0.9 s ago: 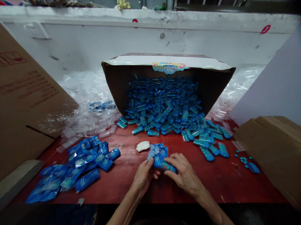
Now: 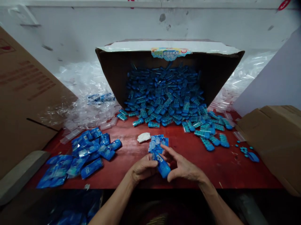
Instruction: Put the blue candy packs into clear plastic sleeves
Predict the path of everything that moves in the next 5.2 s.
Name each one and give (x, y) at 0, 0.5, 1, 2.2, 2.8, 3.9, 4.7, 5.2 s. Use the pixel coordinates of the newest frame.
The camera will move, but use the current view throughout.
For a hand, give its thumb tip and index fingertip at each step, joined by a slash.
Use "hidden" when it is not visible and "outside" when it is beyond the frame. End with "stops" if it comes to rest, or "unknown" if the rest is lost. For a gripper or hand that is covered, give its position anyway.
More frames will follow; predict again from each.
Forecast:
blue candy pack: (163, 167) (164, 165) (164, 167) (123, 159) (90, 172) (99, 168) stops
blue printed plastic sleeve: (162, 165) (163, 163) (164, 166) (123, 159) (90, 172) (99, 168) stops
blue candy pack: hidden hidden hidden hidden hidden hidden (196, 135) (180, 143)
left hand: (159, 164)/(164, 159) (161, 160)/(166, 155) (162, 164)/(167, 159) (148, 152)/(152, 151) (120, 151)/(119, 150) (161, 147)/(160, 149) (159, 150)/(158, 154) (153, 152)/(155, 157)
right hand: (168, 181)/(162, 146) (172, 174)/(162, 147) (170, 181)/(163, 149) (165, 145)/(164, 146) (165, 151)/(162, 151) (160, 146)/(160, 148) (194, 136)/(193, 134) (179, 146)/(179, 134)

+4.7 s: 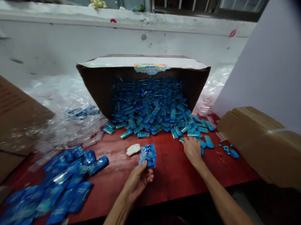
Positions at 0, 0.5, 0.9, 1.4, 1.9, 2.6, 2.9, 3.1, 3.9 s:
blue candy pack: (184, 141) (170, 151) (171, 151) (171, 151) (171, 151) (171, 151) (171, 151) (171, 151) (167, 157)
blue printed plastic sleeve: (148, 161) (145, 165) (149, 166) (152, 169) (151, 169) (154, 172) (153, 170) (154, 170) (148, 165)
left hand: (149, 162)/(149, 167) (144, 165)/(146, 170) (150, 166)/(151, 169) (149, 167)/(151, 170) (149, 167)/(151, 171) (151, 167)/(152, 172) (151, 167)/(152, 173) (153, 169)/(154, 174) (145, 165)/(147, 171)
right hand: (183, 142)/(182, 140) (169, 154)/(168, 141) (156, 161)/(154, 153) (156, 161)/(153, 158) (155, 161)/(154, 156) (156, 163)/(155, 155) (156, 161)/(154, 155) (155, 161)/(152, 155) (168, 161)/(165, 153)

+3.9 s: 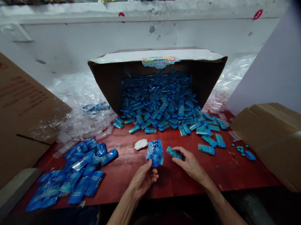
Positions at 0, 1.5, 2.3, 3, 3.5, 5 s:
blue candy pack: (174, 153) (167, 165) (164, 168) (162, 170) (162, 172) (106, 157)
blue printed plastic sleeve: (155, 160) (158, 163) (159, 165) (161, 169) (161, 171) (106, 157)
left hand: (152, 160)/(154, 166) (155, 161)/(156, 164) (156, 163)/(158, 159) (160, 165)/(165, 168) (161, 167)/(165, 168) (116, 157)/(120, 155)
right hand: (175, 158)/(172, 149) (168, 171)/(165, 160) (167, 176)/(162, 160) (165, 183)/(161, 158) (163, 184)/(159, 161) (159, 146)/(160, 149)

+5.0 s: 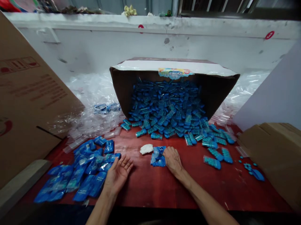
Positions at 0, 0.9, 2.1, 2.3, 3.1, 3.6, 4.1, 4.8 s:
blue candy pack: (212, 162) (212, 162) (189, 157) (190, 158) (190, 158) (180, 162) (177, 167) (169, 170)
blue printed plastic sleeve: (159, 161) (160, 157) (159, 158) (160, 158) (163, 165) (160, 163) (161, 163) (160, 167)
left hand: (124, 159)/(128, 157) (162, 156)/(161, 160) (158, 157)/(158, 165) (158, 158)/(160, 164) (162, 162)/(164, 169) (157, 160)/(159, 166) (158, 161)/(161, 161) (161, 164)/(162, 162)
right hand: (166, 153)/(165, 156) (165, 155)/(165, 161) (188, 161)/(188, 153) (176, 160)/(175, 148) (172, 169)/(167, 156) (179, 168)/(175, 158) (175, 173)/(172, 162) (171, 173)/(165, 162)

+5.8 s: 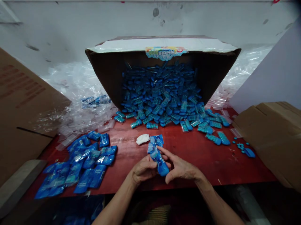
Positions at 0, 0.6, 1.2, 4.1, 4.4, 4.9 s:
blue candy pack: (161, 166) (160, 162) (122, 155) hidden hidden hidden
blue printed plastic sleeve: (159, 161) (159, 159) (122, 155) hidden hidden hidden
blue candy pack: (214, 139) (214, 139) (214, 139) (205, 134) (185, 142) (175, 144)
blue printed plastic sleeve: hidden hidden (154, 149) (161, 151) (157, 152) (154, 152)
blue candy pack: (224, 138) (224, 138) (224, 138) (205, 133) (190, 138) (189, 137)
left hand: (158, 164)/(165, 158) (160, 162)/(166, 158) (117, 158)/(126, 153) (164, 150)/(161, 150) (157, 152)/(158, 156) (153, 152)/(155, 157)
right hand: (166, 185)/(158, 147) (164, 176)/(162, 145) (158, 162)/(155, 150) (200, 135)/(200, 133) (184, 145)/(185, 139) (174, 150)/(174, 142)

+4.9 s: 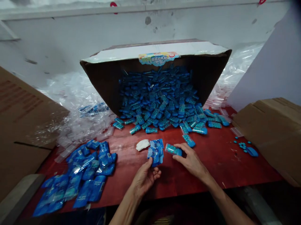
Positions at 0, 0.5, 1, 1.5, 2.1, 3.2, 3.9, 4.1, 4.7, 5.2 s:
blue candy pack: (97, 189) (97, 189) (97, 189) (97, 189) (97, 189) (97, 189) (97, 189) (97, 189) (97, 189) (78, 205)
blue printed plastic sleeve: (97, 189) (97, 189) (97, 189) (97, 189) (97, 189) (97, 189) (97, 189) (97, 189) (97, 189) (78, 205)
blue candy pack: (174, 150) (170, 162) (168, 162) (167, 162) (161, 164) (162, 171) (127, 160) (107, 155) hidden hidden
blue printed plastic sleeve: (154, 158) (155, 158) (155, 159) (156, 159) (155, 161) (160, 167) (127, 160) (107, 155) hidden hidden
bunch of sleeved blue candy packs: (67, 191) (67, 191) (67, 191) (67, 191) (67, 191) (67, 191) (67, 191) (67, 191) (67, 191) (48, 218)
left hand: (153, 158)/(155, 163) (153, 158)/(156, 163) (152, 157)/(155, 162) (151, 156)/(154, 159) (154, 156)/(156, 156) (159, 168)/(165, 166) (123, 161)/(129, 159) (100, 168)/(112, 159) (140, 153)/(140, 148) (111, 177)/(107, 169)
right hand: (175, 155)/(174, 146) (172, 168)/(169, 157) (172, 169)/(167, 157) (173, 167)/(167, 156) (165, 170)/(161, 158) (165, 186)/(158, 156) (166, 165)/(163, 156) (162, 154)/(159, 151) (160, 153)/(161, 156) (159, 156)/(159, 154)

